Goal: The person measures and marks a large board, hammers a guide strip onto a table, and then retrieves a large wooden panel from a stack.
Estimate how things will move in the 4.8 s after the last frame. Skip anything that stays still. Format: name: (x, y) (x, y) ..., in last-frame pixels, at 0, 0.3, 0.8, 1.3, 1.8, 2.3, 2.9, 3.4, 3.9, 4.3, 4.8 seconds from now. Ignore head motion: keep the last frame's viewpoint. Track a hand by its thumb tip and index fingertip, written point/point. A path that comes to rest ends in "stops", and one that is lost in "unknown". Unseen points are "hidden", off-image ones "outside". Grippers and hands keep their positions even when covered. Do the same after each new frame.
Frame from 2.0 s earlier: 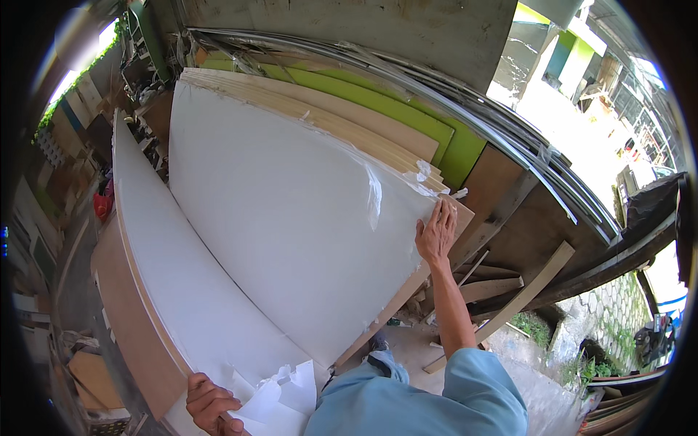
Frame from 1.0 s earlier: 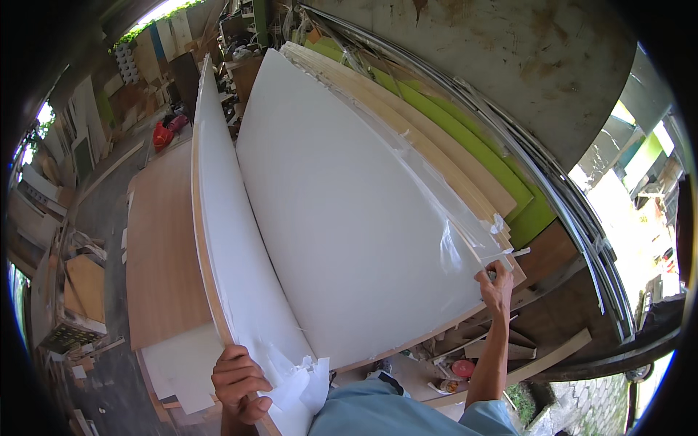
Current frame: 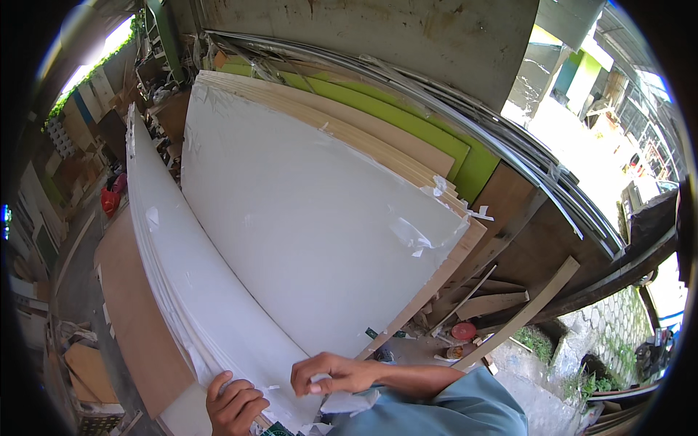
white laminated board: (161, 300) (161, 303) (158, 307) (152, 303) (149, 297) (153, 289) (160, 271) (160, 282) (161, 288) (163, 284) (169, 300)
white laminated board: (305, 218) (305, 218) (305, 218) (298, 223) (286, 245) (230, 268) (213, 285) (214, 289) (216, 291) (213, 297) (193, 295)
large plywood panel: hidden hidden hidden hidden (338, 216) (338, 216) (338, 216) (326, 219) (318, 232) (279, 259) (253, 291)
left hand: outside/(264, 402) outside/(263, 402) outside/(259, 406) outside/(259, 406) (267, 426)/(258, 407) (265, 423)/(256, 402) outside/(268, 396) outside/(267, 398) outside/(270, 398) outside/(271, 401) outside/(272, 403)
right hand: (313, 384)/(303, 376) (430, 238)/(446, 219) (437, 227)/(457, 212) (437, 226)/(451, 221) (414, 277)/(422, 266) (340, 388)/(328, 369) (320, 408)/(292, 395) (465, 224)/(471, 223) (444, 274)/(450, 269) (385, 375)/(392, 356) outside/(324, 418)

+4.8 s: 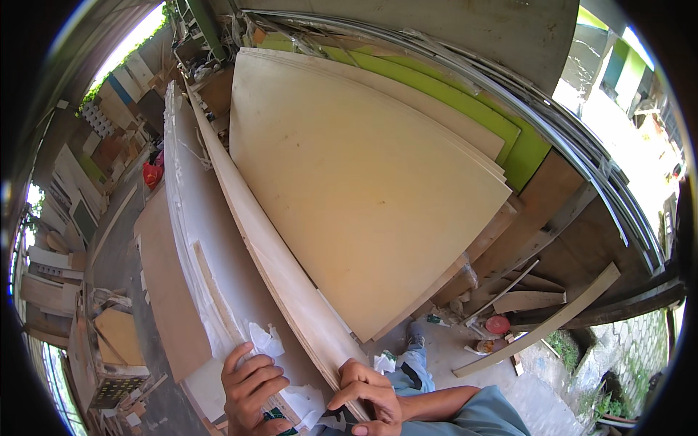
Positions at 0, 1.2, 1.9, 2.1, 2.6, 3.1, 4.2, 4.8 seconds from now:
white laminated board: (191, 272) (185, 292) (172, 311) (179, 316) (184, 339) (175, 338) (185, 350) (173, 348)
white laminated board: (224, 267) (203, 277) (201, 282) (212, 275) (211, 277) (203, 278) (210, 302) (194, 319)
large plywood panel: (278, 267) (221, 268) (239, 288) (243, 297) (258, 307) (245, 305) (316, 371) (313, 336)
left hand: (297, 424)/(286, 382) (307, 416)/(291, 382) (289, 420)/(275, 384) (282, 424)/(271, 382) (272, 431)/(266, 382) (266, 422)/(261, 381) (266, 417)/(263, 381) (269, 424)/(266, 381)
right hand: (356, 429)/(335, 405) outside/(334, 411) (319, 418)/(332, 388) (309, 417)/(327, 390) (308, 391)/(322, 390) (312, 400)/(322, 400) outside (443, 420)/(465, 428)

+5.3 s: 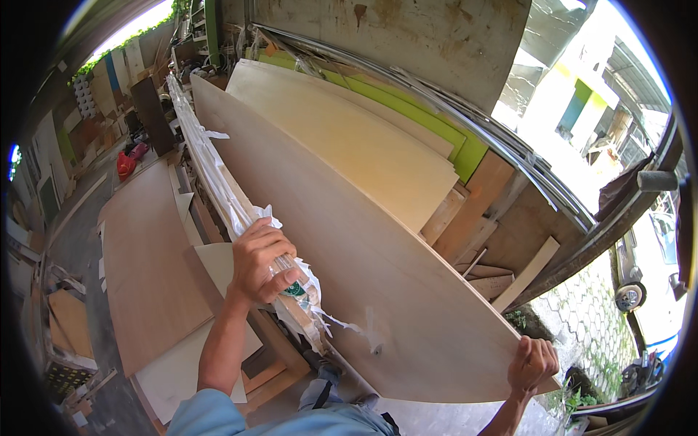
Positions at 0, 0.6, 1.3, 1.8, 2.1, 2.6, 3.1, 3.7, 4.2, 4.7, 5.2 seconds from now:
white laminated board: (227, 207) (238, 209) (238, 194) (233, 202) (244, 208) (236, 202) (239, 197) (252, 205) (252, 202) (254, 211) (247, 219)
white laminated board: (242, 202) (254, 205) (255, 194) (252, 203) (262, 206) (256, 197) (264, 199) (290, 217) (290, 221) (295, 231) (295, 241)
large plywood panel: (354, 262) (380, 295) (392, 285) (391, 310) (379, 333) (414, 340) (399, 340) (383, 385) (438, 374) (412, 402) (439, 392)
left hand: (299, 272)/(289, 256) (301, 271)/(291, 252) (295, 277)/(286, 255) (296, 274)/(288, 253) (298, 273)/(290, 252) (291, 274)/(283, 253) (287, 273)/(279, 252) (269, 274)/(266, 252) (268, 272)/(266, 250) (276, 270)/(271, 249) (276, 273)/(270, 249)
right hand: (527, 336)/(526, 350) (584, 432)/(587, 429) (474, 288)/(484, 310) (568, 378)/(553, 389) outside (498, 360)/(493, 378) (538, 399)/(529, 412) outside (517, 397)/(505, 413) outside outside

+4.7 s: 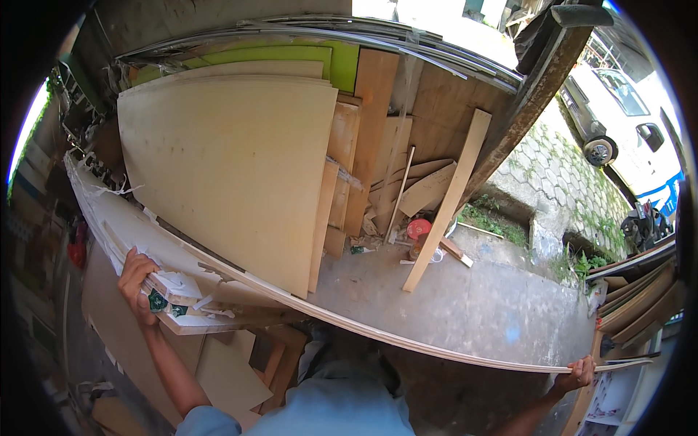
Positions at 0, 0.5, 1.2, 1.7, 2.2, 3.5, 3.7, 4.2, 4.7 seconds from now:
white laminated board: (112, 256) (110, 266) (112, 265) (115, 268) (108, 256) (146, 192) (163, 175) (185, 157) (212, 136)
white laminated board: (153, 249) (154, 258) (152, 263) (149, 267) (119, 252) (177, 131) (196, 114) (220, 96) (246, 89)
large plywood panel: (387, 343) (413, 322) (438, 329) (479, 345) (448, 361) (480, 323) (486, 318) (499, 297) (533, 266)
left hand: (143, 297)/(153, 272) (140, 301)/(150, 274) (141, 299)/(154, 271) (144, 300)/(154, 269) (151, 291)/(159, 266) (261, 134)/(251, 144) (281, 115)/(272, 126) (309, 103)/(302, 112) (331, 99)/(324, 106)
right hand: (581, 362)/(577, 366) (585, 349)/(577, 355) (546, 313)/(540, 331) (585, 338)/(582, 349) (483, 325)/(487, 345) (486, 254)/(476, 279) (480, 247)/(472, 271) (475, 226)/(472, 249) (483, 226)/(483, 250)

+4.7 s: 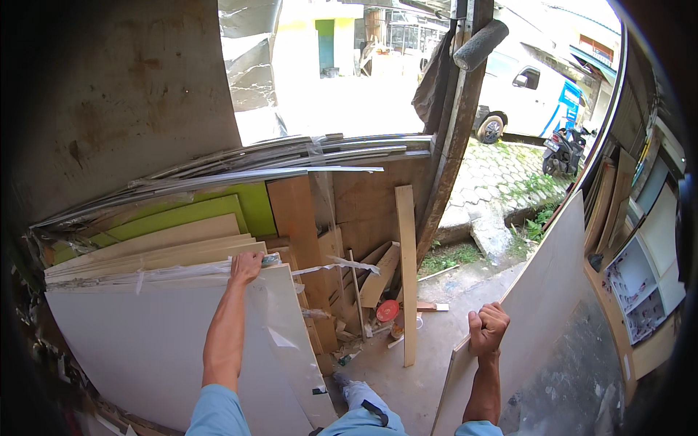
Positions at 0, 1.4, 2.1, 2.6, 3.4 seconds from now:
white laminated board: (180, 354) (278, 342) (278, 342) (278, 342) hidden
large plywood panel: (529, 316) (555, 321) (599, 370) (607, 382) (599, 434)
left hand: (262, 252)/(257, 260) (229, 208)/(229, 210) (547, 412)/(573, 379) outside unknown
right hand: (475, 314)/(484, 331) (485, 379)/(504, 389) outside unknown

